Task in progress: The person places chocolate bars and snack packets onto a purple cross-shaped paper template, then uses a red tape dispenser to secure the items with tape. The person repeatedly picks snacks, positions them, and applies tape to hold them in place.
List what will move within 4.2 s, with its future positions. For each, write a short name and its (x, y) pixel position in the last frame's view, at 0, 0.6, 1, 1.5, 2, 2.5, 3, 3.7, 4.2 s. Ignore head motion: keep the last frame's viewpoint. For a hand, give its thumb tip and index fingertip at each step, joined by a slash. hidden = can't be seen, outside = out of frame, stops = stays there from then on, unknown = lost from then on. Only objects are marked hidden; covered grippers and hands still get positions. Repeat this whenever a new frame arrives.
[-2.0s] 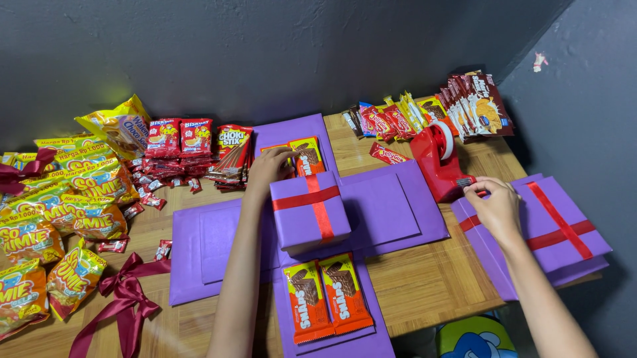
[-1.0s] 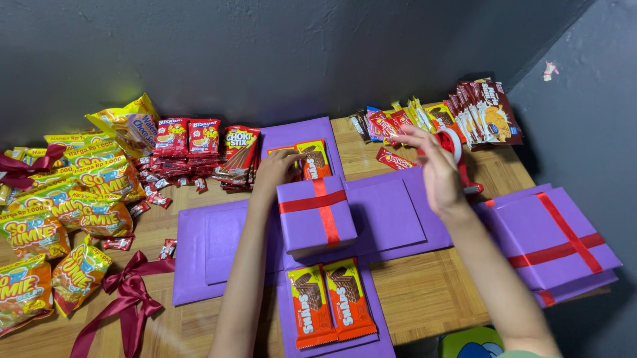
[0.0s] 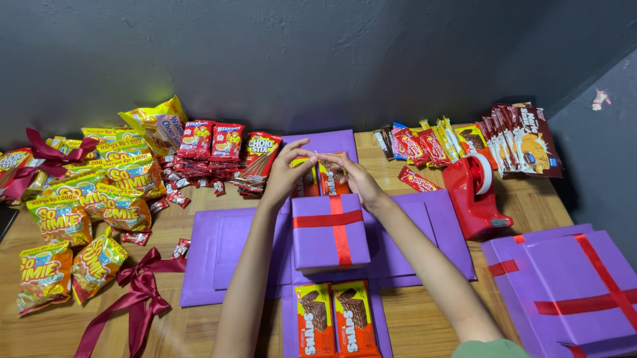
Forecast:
strip of clear tape: (317, 156) (328, 164) (345, 155) (333, 169) (330, 169) (330, 170) (345, 162) stops
left hand: (316, 159)/(316, 155) (326, 171)/(326, 167) (317, 175)/(318, 171) (315, 179)/(315, 176) (323, 182)/(324, 177) (324, 175)/(325, 172) (320, 173)/(322, 163) (331, 187)/(333, 169) (332, 187)/(333, 169)
right hand: (344, 152)/(320, 153) (353, 167)/(338, 163) (352, 157)/(349, 154) (337, 171)/(338, 168) (334, 169)/(336, 163) (335, 172)/(337, 168) (353, 159)/(352, 159) (350, 164)/(350, 168) (350, 164)/(349, 167)

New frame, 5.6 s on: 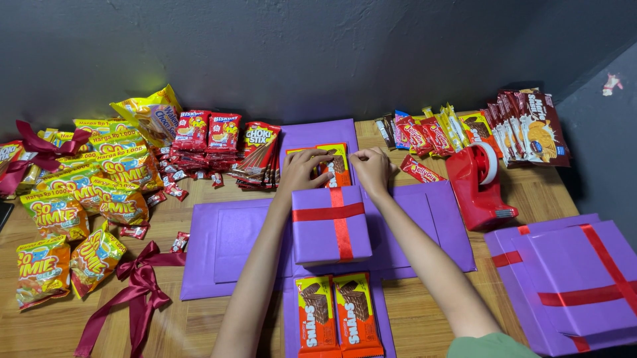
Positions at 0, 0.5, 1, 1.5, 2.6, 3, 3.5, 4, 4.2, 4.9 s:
strip of clear tape: hidden hidden hidden hidden hidden hidden (498, 202) (507, 206) (511, 214) (511, 218)
right hand: (349, 158)/(351, 159) (349, 160)/(357, 150) (352, 158)/(363, 149) (358, 161)/(363, 150) (502, 207)/(500, 205) (506, 203)/(500, 201) (502, 204)/(497, 204) (514, 206)/(508, 205) (515, 216)/(512, 216) (513, 223)/(513, 226)

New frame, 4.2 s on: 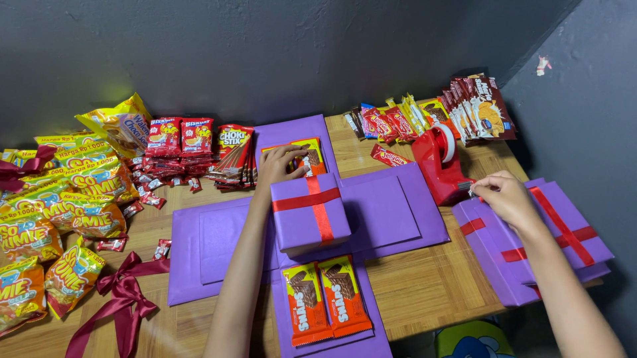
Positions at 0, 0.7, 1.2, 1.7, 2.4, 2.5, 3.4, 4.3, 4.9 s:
strip of clear tape: (471, 186) (471, 189) (469, 190) (468, 190) (467, 192) (468, 192) (346, 137) (280, 165) (286, 171)
left hand: (306, 166)/(306, 151) (307, 167)/(306, 152) (307, 169)/(307, 152) (307, 169)/(307, 152) (307, 169)/(305, 153) (306, 169)/(305, 153) (280, 157)/(290, 142) (281, 176)/(278, 171) (291, 190)/(287, 186)
right hand: (474, 187)/(472, 188) (473, 194)/(473, 196) (472, 193)/(475, 197) (471, 193)/(473, 196) (470, 197)/(473, 200) (470, 197)/(473, 199) (382, 129)/(343, 134) (302, 162)/(291, 164) (290, 172)/(288, 169)

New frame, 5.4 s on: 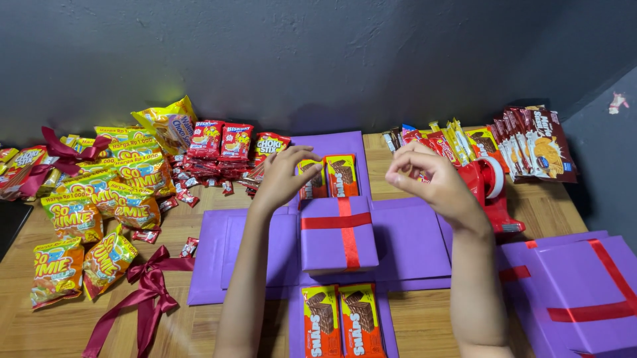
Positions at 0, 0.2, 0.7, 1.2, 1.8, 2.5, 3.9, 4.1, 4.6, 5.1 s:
strip of clear tape: (389, 177) (380, 182) (358, 185) (354, 188) (354, 189) (355, 188) (353, 190) (354, 189) hidden hidden
left hand: (322, 167)/(321, 162) (317, 171)/(317, 165) (330, 189)/(325, 175) (330, 189)/(331, 167) (331, 189)/(331, 170) (330, 190)/(331, 170) (330, 189)/(330, 170) (329, 190)/(330, 170) (304, 184)/(304, 172) (310, 199)/(310, 184)
right hand: (390, 181)/(388, 178) (380, 178)/(377, 179) (361, 182)/(360, 186) (356, 189)/(358, 190) (357, 190)/(360, 189) (357, 190)/(360, 189) (357, 193)/(371, 189) (355, 190)/(369, 188) (356, 182)/(365, 189) (463, 173)/(454, 177)

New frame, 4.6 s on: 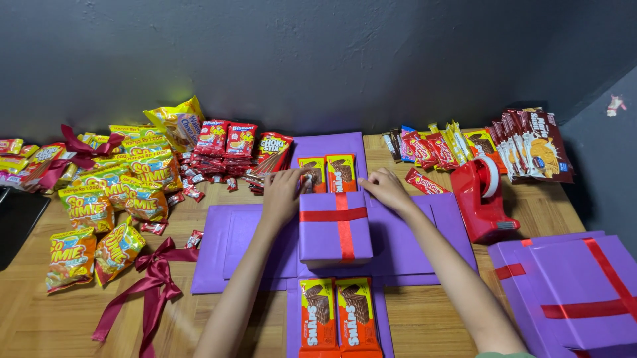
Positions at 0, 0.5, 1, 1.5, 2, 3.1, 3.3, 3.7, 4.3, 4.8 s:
strip of clear tape: hidden hidden hidden (503, 214) (508, 205) (511, 231) (513, 233) (500, 195) (329, 158) (313, 162)
left hand: (309, 184)/(309, 172) (315, 198)/(315, 183) (318, 200)/(318, 183) (318, 201)/(317, 183) (318, 200)/(318, 182) (319, 201)/(318, 183) (319, 200)/(318, 183) (318, 201)/(317, 183) (304, 198)/(312, 192) (292, 165)/(306, 169)
right hand: (359, 182)/(369, 189) (463, 172)/(455, 176) (522, 205)/(521, 203) (511, 213)/(504, 218) (510, 205)/(511, 208) (513, 236)/(518, 237) (516, 239)/(520, 241) (530, 193)/(504, 196) (335, 129)/(332, 159) (323, 136)/(318, 168)

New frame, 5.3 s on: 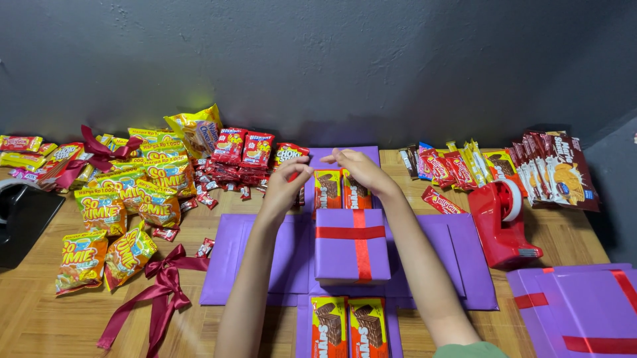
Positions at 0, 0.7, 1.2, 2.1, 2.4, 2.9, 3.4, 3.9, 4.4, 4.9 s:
strip of clear tape: (317, 166) (314, 181) (313, 180) (313, 181) (313, 180) (314, 181) (315, 182) (315, 182) hidden hidden
left hand: (314, 170)/(313, 171) (311, 171)/(315, 177) (308, 173)/(310, 176) (308, 175)/(310, 177) (307, 173)/(309, 175) (309, 174)/(312, 176) (310, 175)/(313, 177) (310, 177)/(312, 179) (279, 161)/(283, 162) (319, 185)/(320, 185)
right hand: (332, 149)/(322, 163) (324, 191)/(325, 172) (325, 191)/(325, 172) (323, 190)/(319, 168) (323, 190)/(321, 167) (324, 191)/(324, 167) (323, 190)/(321, 174) (322, 191)/(322, 179) stops

